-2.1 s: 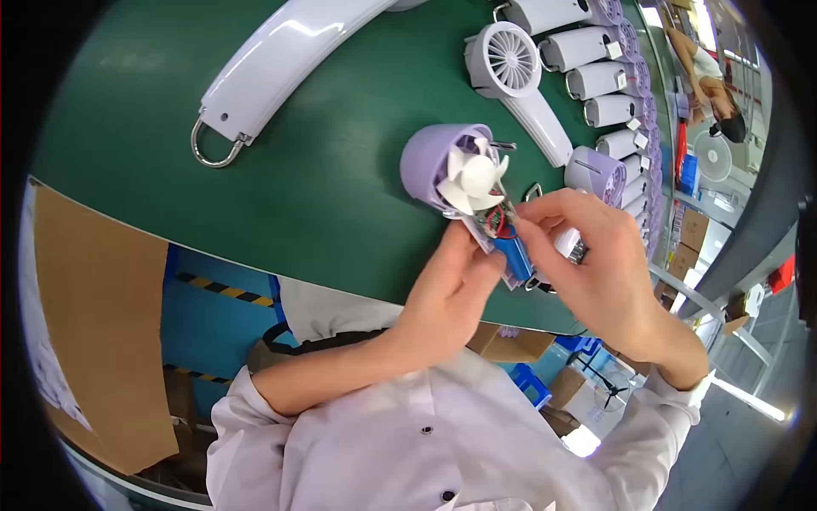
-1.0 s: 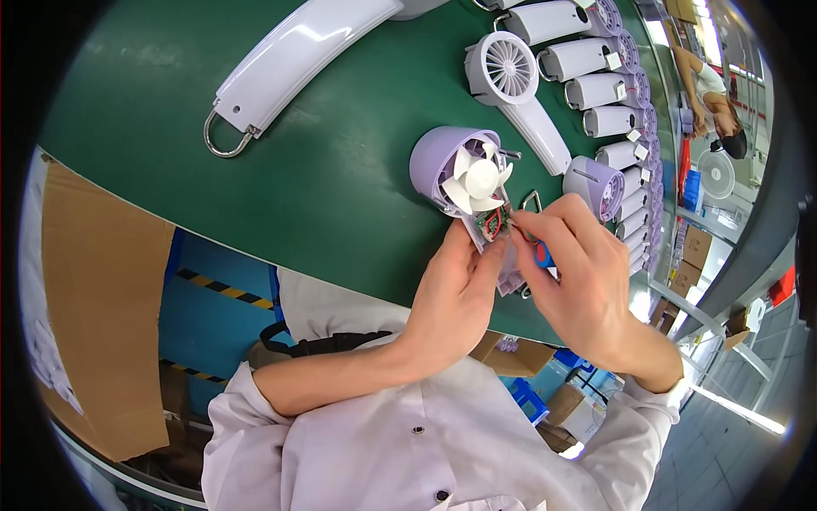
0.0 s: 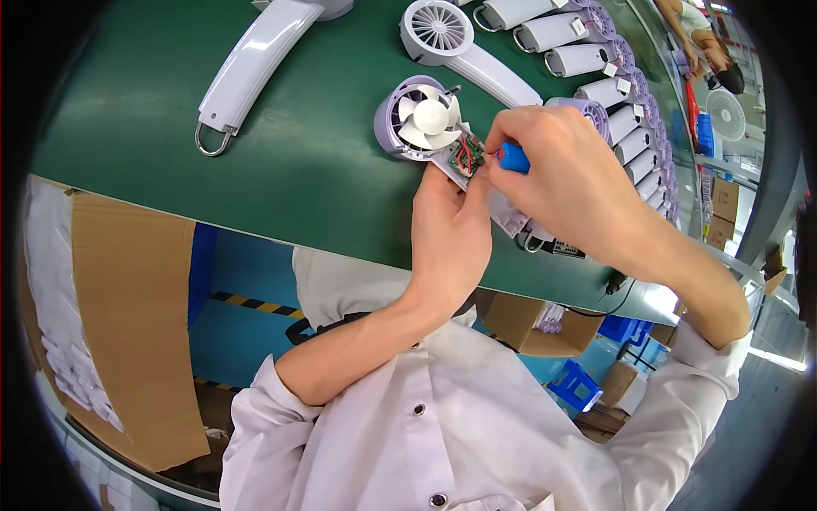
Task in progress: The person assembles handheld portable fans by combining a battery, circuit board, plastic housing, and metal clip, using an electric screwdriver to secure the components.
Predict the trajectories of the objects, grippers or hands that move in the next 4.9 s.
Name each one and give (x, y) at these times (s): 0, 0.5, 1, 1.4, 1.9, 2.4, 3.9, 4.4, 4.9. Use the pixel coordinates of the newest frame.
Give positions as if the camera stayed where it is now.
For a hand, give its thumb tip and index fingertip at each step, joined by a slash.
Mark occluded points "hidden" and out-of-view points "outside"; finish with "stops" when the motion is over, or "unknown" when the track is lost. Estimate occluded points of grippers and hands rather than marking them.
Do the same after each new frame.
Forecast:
open purple fan housing with white blades: (444, 144) (442, 141) (452, 139) (444, 150) (435, 153) (410, 157) (449, 175) (455, 161) (448, 148)
blue battery: (514, 158) (518, 160) (610, 108) (521, 127) (514, 131) stops
green circuit board: (467, 156) (465, 154) (472, 156) (465, 163) (449, 166) (418, 174) hidden (456, 128) (449, 156)
teal electric screwdriver: (617, 280) (617, 280) (617, 280) (617, 280) (617, 280) (623, 275) hidden hidden (614, 217)
left hand: (483, 162)/(488, 158) (481, 164)/(484, 158) (490, 163)/(491, 157) (485, 184)/(473, 148) (436, 189)/(438, 169) (427, 182)/(427, 171) (440, 95)/(478, 121) (450, 108)/(471, 123) (446, 182)/(451, 188)
right hand: (497, 166)/(508, 157) (499, 164)/(508, 152) (563, 106)/(564, 103) (495, 127)/(494, 101) (462, 241)/(495, 177) (635, 275)/(623, 289) unknown

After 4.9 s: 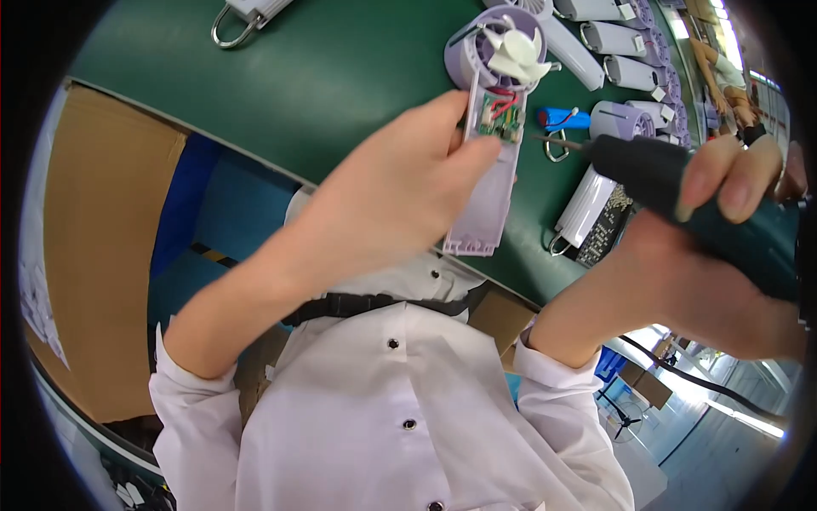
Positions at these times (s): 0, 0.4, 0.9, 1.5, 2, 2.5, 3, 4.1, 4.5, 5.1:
open purple fan housing with white blades: (500, 109) (507, 110) (505, 111) (507, 110) (507, 109) (511, 110) (508, 110) (458, 101) (404, 73) (442, 95)
green circuit board: (499, 118) (505, 124) (502, 123) (504, 122) (504, 122) (508, 122) (504, 123) (474, 111) (417, 90) (463, 113)
teal electric screwdriver: (715, 204) (685, 137) (687, 146) (694, 147) (693, 144) (705, 109) (709, 111) (674, 318) (636, 310) (636, 296)
left hand: (491, 144)/(491, 157) (494, 150)/(497, 138) (490, 147)/(483, 154) (493, 148)/(480, 150) (495, 149)/(494, 146) (495, 154)/(495, 142) (495, 151)/(496, 141) (445, 144)/(444, 77) (397, 107)/(420, 64) (438, 139)/(457, 82)

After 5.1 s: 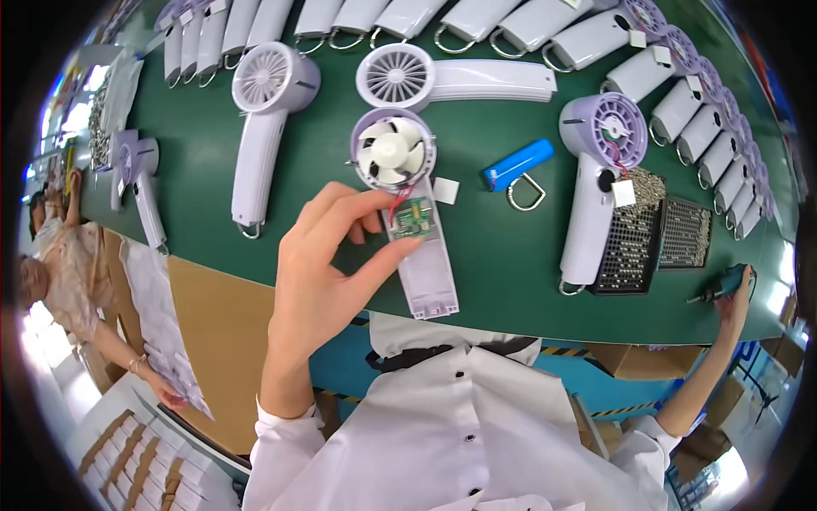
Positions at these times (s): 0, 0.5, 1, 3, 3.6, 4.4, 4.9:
green circuit board: (412, 217) (412, 226) (420, 205) (419, 169) (410, 171) (421, 170) (424, 170)
left hand: (406, 244)/(391, 201) (406, 242)/(391, 208) (419, 210)/(406, 208) (390, 164)/(395, 150) (377, 159)/(385, 154) (394, 164)/(392, 154) (398, 165)/(396, 158)
right hand: (747, 266)/(733, 276) (754, 290)/(743, 305) (438, 236)/(436, 208) (421, 177)/(393, 203) (409, 195)/(391, 217) stops

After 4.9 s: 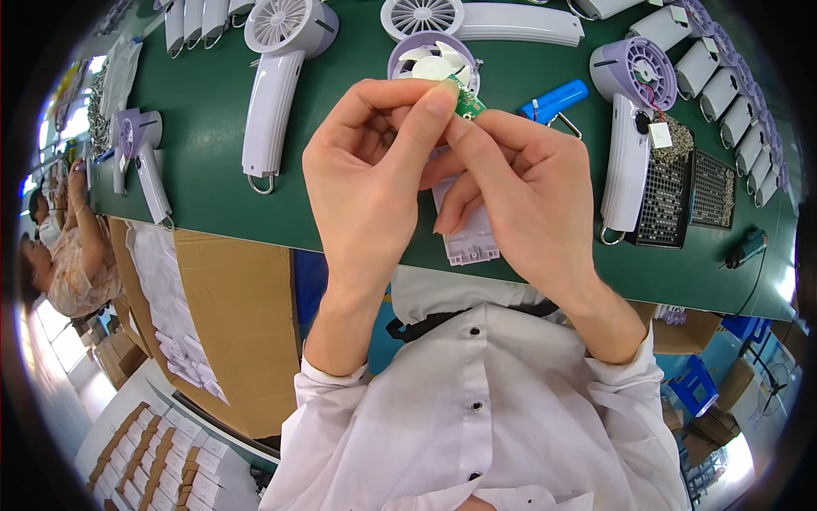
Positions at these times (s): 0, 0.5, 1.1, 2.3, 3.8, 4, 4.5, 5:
open purple fan housing with white blades: (447, 143) (447, 143) (447, 143) (487, 128) (473, 129) (476, 131) (426, 126) (457, 136)
green circuit board: (465, 101) (452, 92) (459, 96) (499, 138) (473, 148) stops
left hand: (438, 93)/(433, 89) (380, 67)/(414, 62) (422, 99)/(433, 81) (491, 177)/(492, 143) (475, 179)/(471, 152) (479, 178)/(474, 149) (417, 168)/(415, 147) (446, 165)/(447, 156)
right hand: (450, 122)/(428, 150) (477, 100)/(439, 139) (489, 105)/(455, 141) (534, 180)/(510, 140) (512, 177)/(488, 150) (508, 178)/(491, 146) (464, 197)/(470, 161) (711, 212)/(716, 204)

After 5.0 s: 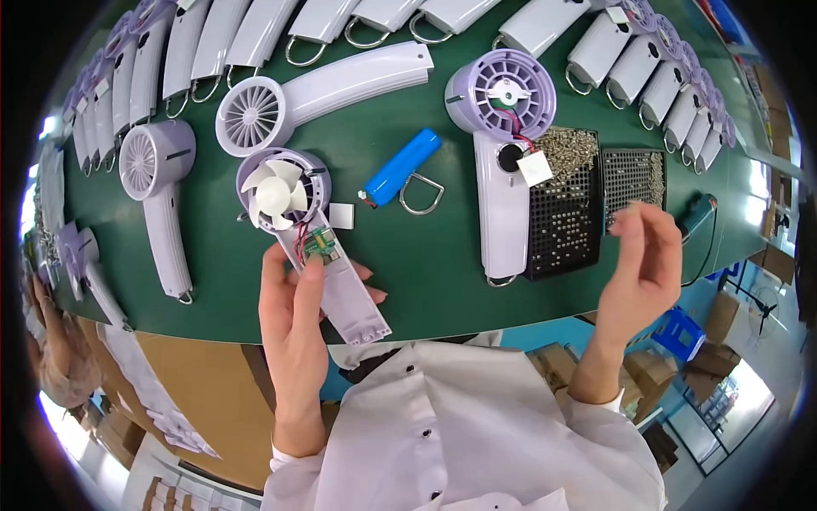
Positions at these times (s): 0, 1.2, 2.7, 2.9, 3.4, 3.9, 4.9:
open purple fan housing with white blades: (306, 236) (308, 232) (308, 232) (308, 232) (308, 232) (320, 223) (327, 222)
green circuit board: (318, 245) (320, 244) (320, 244) (320, 244) (320, 244) (333, 234) (340, 233)
teal electric screwdriver: (697, 215) (712, 251) (575, 445) (562, 449) (541, 496) (351, 478) (314, 406)
left hand: (310, 258)/(317, 240) (299, 285)/(280, 264) (420, 353)/(403, 345) (422, 351)/(407, 343) (360, 314)/(306, 284) (336, 276)/(322, 240) (342, 272)/(331, 243)
right hand: (624, 216)/(631, 206) (727, 236)/(717, 235) (698, 493)/(746, 425) outside/(746, 447) unknown

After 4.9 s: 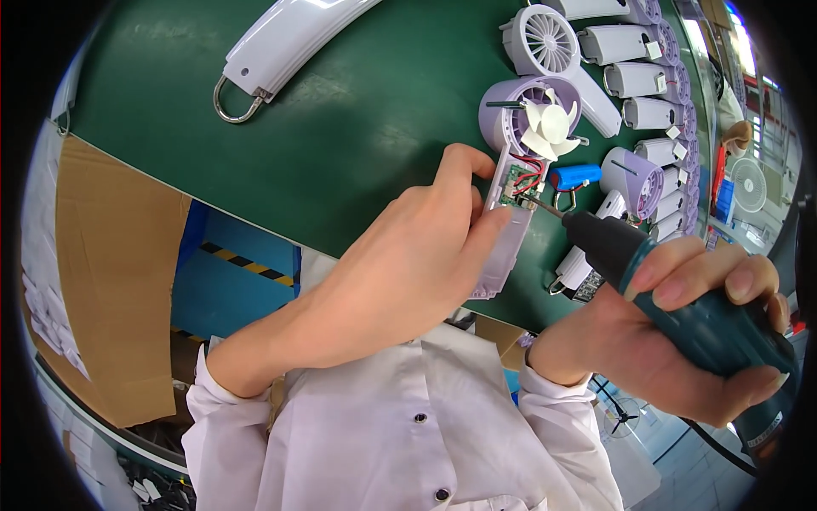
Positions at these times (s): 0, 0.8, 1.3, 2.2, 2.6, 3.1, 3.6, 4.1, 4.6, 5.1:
open purple fan housing with white blades: (521, 170) (520, 168) (522, 168) (520, 168) (520, 169) (498, 166) (480, 165) (480, 165) (464, 152) (494, 148)
green circuit board: (521, 187) (520, 185) (523, 184) (520, 184) (519, 183) (501, 183) (483, 181) (483, 181) (471, 169) (503, 167)
teal electric screwdriver: (696, 313) (703, 300) (696, 304) (699, 299) (706, 307) (706, 342) (664, 335) (614, 315) (630, 316) (630, 316)
left hand: (494, 218)/(480, 183) (495, 212)/(475, 183) (499, 212)/(482, 184) (498, 212)/(481, 184) (497, 211)/(478, 180) (494, 206)/(463, 174) (461, 204)/(442, 189) (465, 140)/(439, 161) (499, 202)/(487, 165) (512, 207)/(508, 160)
right hand: (751, 405)/(774, 300) (753, 441)/(785, 288) (770, 387)/(773, 299) (769, 348)/(761, 266) (762, 365)/(766, 287) (736, 404)/(747, 331) (700, 329)/(694, 317) (622, 299)/(615, 309) (548, 213)/(579, 191) (551, 210)/(556, 198)

